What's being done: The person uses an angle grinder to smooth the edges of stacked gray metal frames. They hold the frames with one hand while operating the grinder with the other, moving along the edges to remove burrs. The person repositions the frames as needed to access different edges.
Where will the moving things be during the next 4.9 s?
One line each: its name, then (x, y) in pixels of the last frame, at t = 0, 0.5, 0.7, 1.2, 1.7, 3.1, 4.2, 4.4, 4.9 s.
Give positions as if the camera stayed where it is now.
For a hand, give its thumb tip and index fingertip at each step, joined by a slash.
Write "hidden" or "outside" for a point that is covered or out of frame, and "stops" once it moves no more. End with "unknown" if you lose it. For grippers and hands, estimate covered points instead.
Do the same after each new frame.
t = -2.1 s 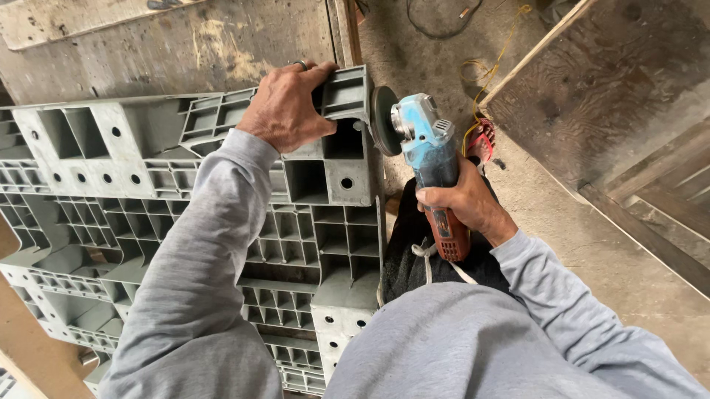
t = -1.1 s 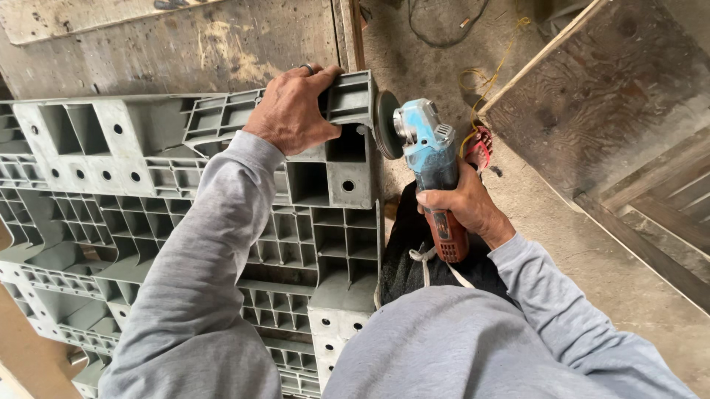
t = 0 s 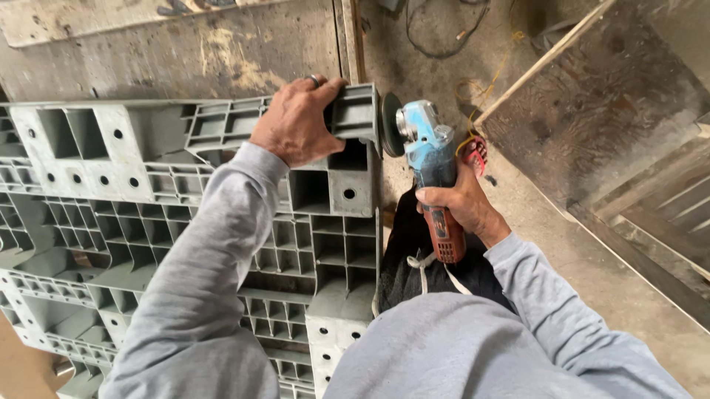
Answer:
blue and orange angle grinder: (434, 173) (441, 179) (435, 181) (432, 186) (430, 182) (451, 173) (486, 158) (490, 159) (482, 199)
small gray ribbed frame piece: (282, 120) (279, 116) (280, 117) (279, 116) (280, 118) (281, 119) (262, 151) (258, 149) (278, 116)
left hand: (336, 134)/(340, 76) (331, 134)/(336, 71) (336, 135)/(337, 72) (337, 135)/(336, 71) (341, 138)/(338, 73) (345, 140)/(339, 76) (339, 181)/(329, 111) (346, 190)/(329, 109) (359, 160)/(352, 95)
right hand: (421, 193)/(421, 171) (431, 207)/(426, 176) (430, 208)/(423, 178) (426, 210)/(418, 191) (424, 204)/(419, 190) (440, 184)/(437, 170) (480, 173)/(468, 164) (484, 174)/(469, 165) (478, 216)/(466, 207)

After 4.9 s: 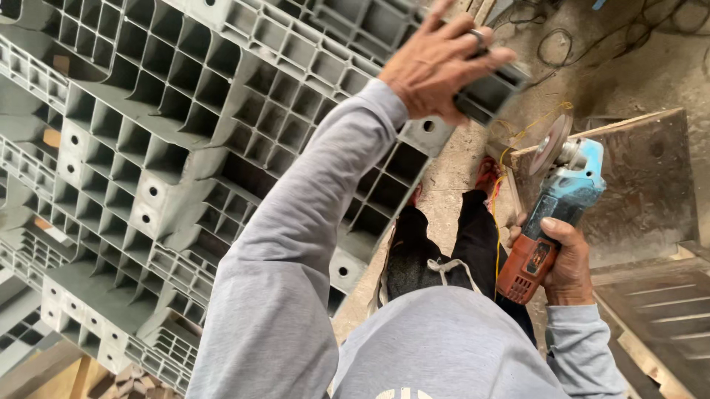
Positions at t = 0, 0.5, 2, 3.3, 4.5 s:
blue and orange angle grinder: (555, 211) (509, 228) (480, 210) (482, 205) (479, 213)
small gray ribbed frame piece: (416, 39) (395, 65) (410, 76) (411, 69) (410, 67)
left hand: (458, 125)/(510, 56) (480, 86)/(461, 64) (487, 56)/(460, 72) (490, 56)/(463, 73) (496, 52)/(470, 65)
right hand: (547, 222)/(528, 214) (504, 237)/(490, 224) (473, 212)/(471, 197) (468, 212)/(467, 201) (467, 223)/(470, 201)

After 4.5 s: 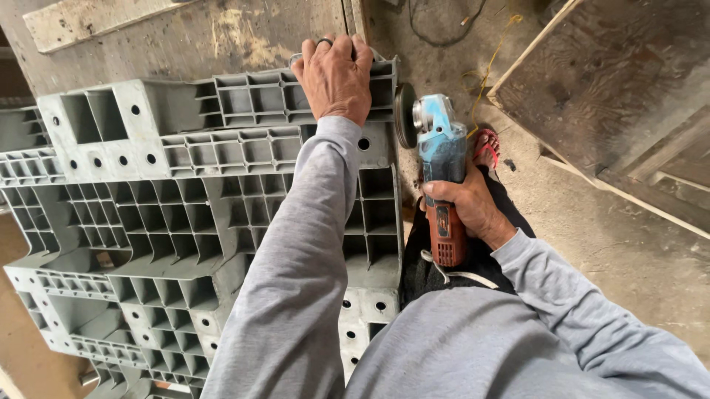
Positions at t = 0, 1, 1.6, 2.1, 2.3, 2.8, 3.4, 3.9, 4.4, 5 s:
blue and orange angle grinder: (442, 172) (440, 174) (437, 177) (438, 174) (438, 171) (433, 160) (433, 153) (435, 149) (432, 149) (433, 157)
left hand: (359, 37)/(352, 60) (353, 27)/(350, 42) (349, 26)/(348, 50) stops
right hand: (430, 187)/(431, 166) (441, 171)/(422, 173) (437, 174)/(421, 175) (437, 174)/(421, 173) (436, 170)/(421, 176) (432, 161)/(416, 155) (433, 154)/(416, 150) (435, 149)/(416, 148) (432, 151)/(413, 148) (435, 157)/(418, 159)

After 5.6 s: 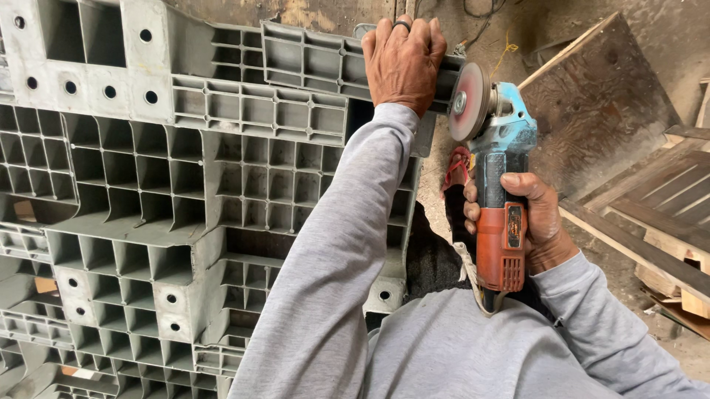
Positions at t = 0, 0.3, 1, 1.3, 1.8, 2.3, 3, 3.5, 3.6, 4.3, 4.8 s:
blue and orange angle grinder: (499, 177) (499, 177) (501, 170) (505, 162) (503, 160) (504, 161) (493, 183) (475, 202) (474, 197) (463, 192) (459, 191)
left hand: (439, 23)/(424, 44) (438, 23)/(424, 44) (439, 23)/(423, 46) (439, 22)/(424, 44) (439, 23)/(424, 44) (440, 22)/(423, 44) (436, 21)/(422, 38) (430, 24)/(413, 44) (430, 26)/(412, 47) (429, 33)/(406, 59) (428, 32)/(405, 58)
right hand: (509, 178)/(476, 179) (508, 178)/(475, 180) (510, 171)/(475, 166) (514, 163)/(479, 164) (513, 157)/(479, 158) (514, 164)/(478, 159) (499, 186)/(471, 177) (473, 208)/(454, 199) (468, 206)/(456, 193) (455, 210)/(447, 190) (453, 208)/(442, 186)

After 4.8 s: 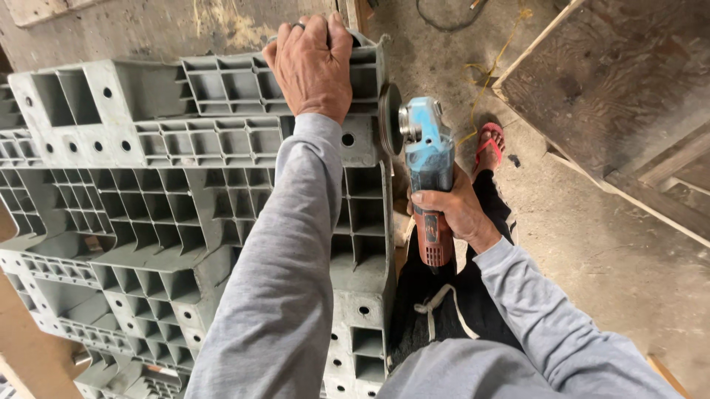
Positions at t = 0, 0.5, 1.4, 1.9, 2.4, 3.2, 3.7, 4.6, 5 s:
blue and orange angle grinder: (429, 175) (432, 166) (426, 154) (430, 147) (425, 144) (438, 155) (426, 166) (428, 135) (429, 132)
right hand: (418, 196)/(416, 171) (419, 186)/(422, 162) (413, 170)/(417, 150) (417, 168)/(421, 146) (412, 165)/(415, 144) (420, 172)/(426, 147) (410, 183)/(415, 159) (414, 159)/(418, 135) (414, 152)/(419, 127)

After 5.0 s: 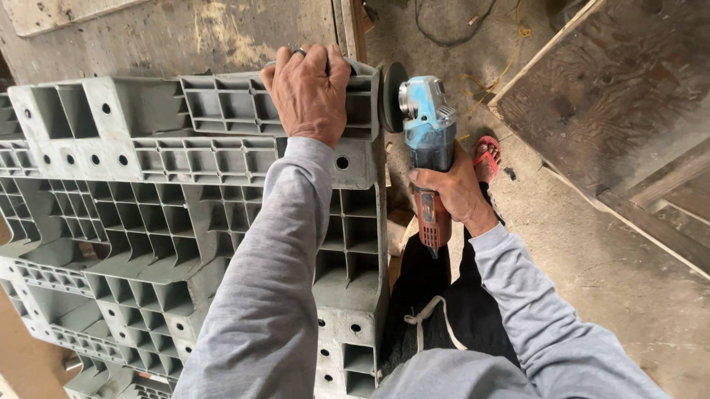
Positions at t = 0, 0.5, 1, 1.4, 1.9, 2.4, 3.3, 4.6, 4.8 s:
blue and orange angle grinder: (428, 154) (425, 156) (428, 159) (428, 151) (429, 151) (426, 162) (425, 184) (429, 178) (429, 169)
right hand: (412, 174)/(419, 147) (413, 177)/(420, 148) (413, 178)/(419, 154) (414, 171)/(420, 148) (414, 168)/(419, 148) (413, 177)/(418, 158) (413, 198)/(414, 170) (419, 192)/(415, 172) (419, 187)/(415, 175)

